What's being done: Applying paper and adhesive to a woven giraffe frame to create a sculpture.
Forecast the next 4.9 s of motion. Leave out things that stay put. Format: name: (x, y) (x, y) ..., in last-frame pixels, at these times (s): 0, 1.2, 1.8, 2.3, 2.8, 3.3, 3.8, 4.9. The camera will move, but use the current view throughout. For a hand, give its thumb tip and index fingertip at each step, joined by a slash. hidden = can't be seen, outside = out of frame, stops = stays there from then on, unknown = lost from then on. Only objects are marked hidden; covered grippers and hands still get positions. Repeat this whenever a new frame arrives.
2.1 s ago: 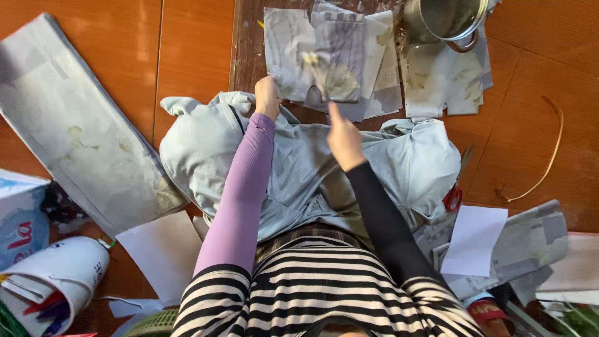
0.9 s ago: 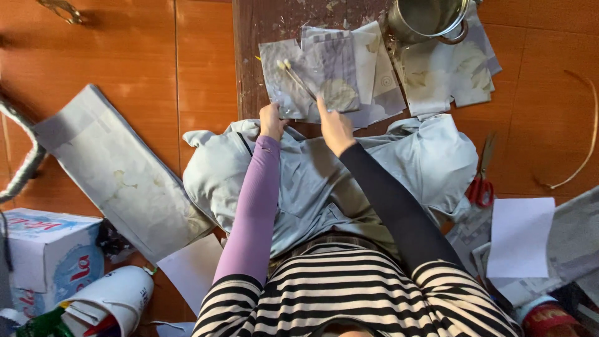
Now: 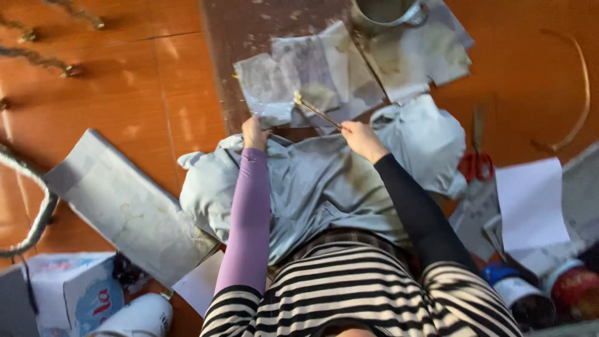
wooden glue brush: (320, 113) hidden (361, 58) stops
notched grey paper sheet with glue: (284, 86) (293, 107) stops
red-handled scissors: (477, 152) (450, 164) (559, 141) (562, 132) (564, 124) (566, 117) (561, 101) (539, 141)
thin curved bamboo strip: (586, 94) (586, 94) (586, 94) (586, 94) (553, 113) (537, 123) (457, 95) (468, 60)
left hand: (269, 118)/(262, 114) (229, 132)/(225, 118) (418, 174)/(415, 169) (413, 173)/(409, 170) (418, 173)/(413, 169) (415, 172)/(411, 169) (414, 169)/(409, 165) (405, 168)/(400, 165)
right hand: (341, 130)/(340, 129) (445, 181)/(456, 172) (531, 150)/(536, 148) unknown

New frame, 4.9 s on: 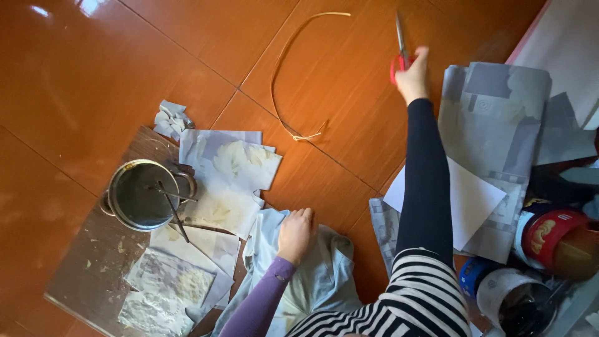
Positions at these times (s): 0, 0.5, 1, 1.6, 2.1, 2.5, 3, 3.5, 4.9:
red-handled scissors: (402, 54) (397, 19) outside (353, 196) (356, 240) stops
woven bamboo giraffe frame: hidden hidden hidden (378, 43) (363, 29) outside outside outside (318, 63)
left hand: (314, 219)/(310, 220) (313, 217)/(307, 219) (312, 218)/(306, 218) (320, 212)/(315, 214) (319, 209)/(312, 211) (313, 207)/(307, 209) (312, 205)/(306, 205) (313, 202)/(307, 203) (315, 193)/(311, 187)

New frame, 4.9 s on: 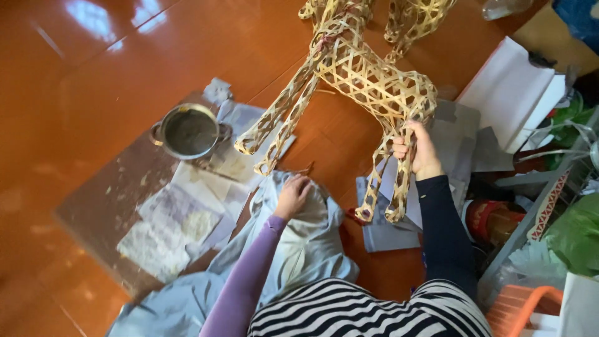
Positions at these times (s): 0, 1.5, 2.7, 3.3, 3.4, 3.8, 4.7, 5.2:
notched grey paper sheet with glue: (168, 230) (168, 230) (168, 230) (173, 197) (183, 199) (187, 206) (173, 241) (112, 229)
woven bamboo giraffe frame: (365, 77) (391, 67) outside (14, 252) (14, 252) (29, 253) (66, 295) (75, 296)
left hand: (309, 187)/(307, 181) (178, 221)/(178, 216) (9, 271)/outside (136, 230)/(140, 221) (136, 237)/(145, 229) (127, 261)/(134, 261) (91, 284)/(82, 284) (179, 270)/(154, 262)
right hand: (410, 121)/(406, 130) (467, 67)/(454, 80) (258, 189)/(252, 193) (226, 180)/(230, 170) (235, 187)/(240, 178) (241, 188)/(246, 175) (245, 183)/(232, 160) (181, 238)/(176, 227)

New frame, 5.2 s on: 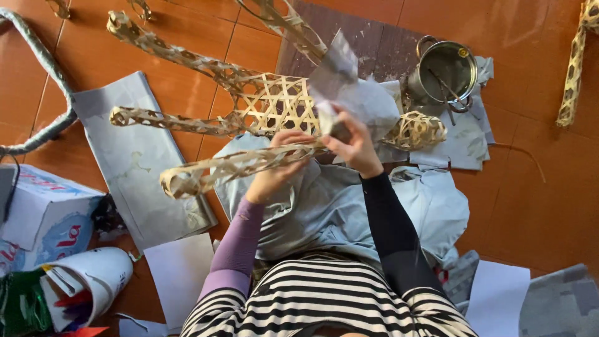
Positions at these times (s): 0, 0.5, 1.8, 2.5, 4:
notched grey paper sheet with glue: (343, 94) (327, 101) (322, 112) (334, 114) (339, 99)
woven bamboo giraffe frame: (281, 105) (269, 90) (275, 99) (286, 109) (291, 100)
left hand: (305, 159)/(298, 134) (303, 86)/(295, 77) (302, 109)/(288, 73) (326, 113)/(332, 91) (343, 144)/(333, 111)
right hand: (325, 141)/(328, 130) (323, 133)/(301, 126) (325, 143)/(338, 93) (328, 139)/(342, 93) (351, 72)/(374, 48)

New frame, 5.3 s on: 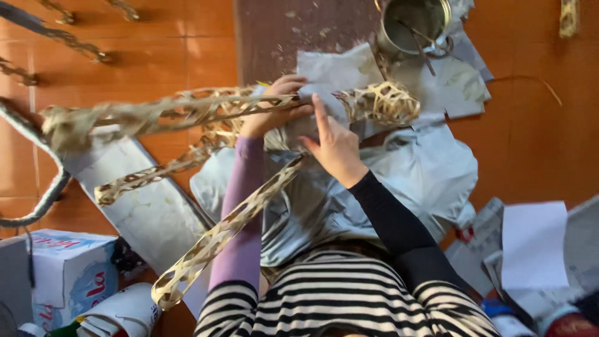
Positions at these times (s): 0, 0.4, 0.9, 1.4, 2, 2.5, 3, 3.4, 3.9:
notched grey paper sheet with glue: (301, 117) (315, 130) (314, 129) (303, 123) (311, 131) (303, 94) (271, 120) (273, 122) (277, 121)
woven bamboo giraffe frame: (257, 114) (266, 111) (265, 110) (266, 110) (267, 110) (281, 88) (260, 121) (263, 127) (267, 125)
left hand: (304, 104)/(299, 88) (315, 124)/(318, 97) (320, 127)/(317, 99) (315, 117)/(312, 100) (316, 110)/(321, 89) (276, 60)/(285, 51) (211, 102)/(240, 72) (219, 113)/(246, 81) (227, 109)/(252, 81)
right hand: (302, 137)/(319, 92) (340, 103)/(336, 99) (337, 91)/(344, 97) (310, 147)/(319, 110) (336, 89)/(320, 86) (360, 125)/(370, 97) (313, 159)/(324, 138) (319, 145)/(318, 142) (324, 144)/(327, 142)

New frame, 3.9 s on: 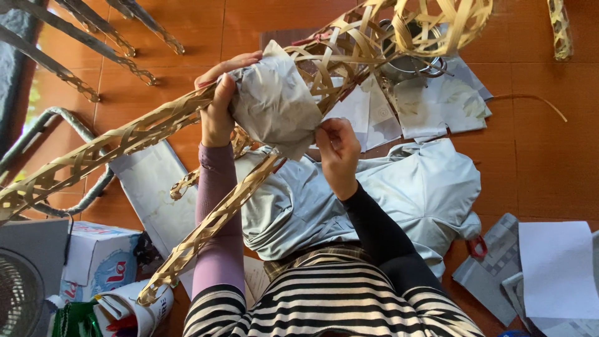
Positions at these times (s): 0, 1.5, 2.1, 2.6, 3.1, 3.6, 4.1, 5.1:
wooden glue brush: (417, 67) (417, 67) (417, 67) (417, 67) (417, 67) (417, 67) (417, 67) (426, 55)
notched grey paper sheet with glue: (274, 101) (298, 130) (203, 35) (196, 10) (238, 51) (233, 54) (229, 56) (225, 48)
woven bamboo giraffe frame: (262, 96) (275, 112) (194, 36) (249, 6) (276, 52) (300, 99) (268, 69) (258, 47)
left hand: (229, 76)/(253, 63) (290, 114)/(299, 93) (207, 23)/outside (127, 30)/outside (234, 73)/(252, 67) (297, 111)/(293, 104) (273, 122)/(292, 114) (332, 150)/(326, 150)
right hand: (319, 131)/(321, 129) (316, 139)/(319, 96) (360, 127)/(356, 109) (321, 178)/(309, 141) (314, 139)/(313, 124) (319, 145)/(327, 138) (304, 148)/(308, 153) (440, 86)/(452, 81)

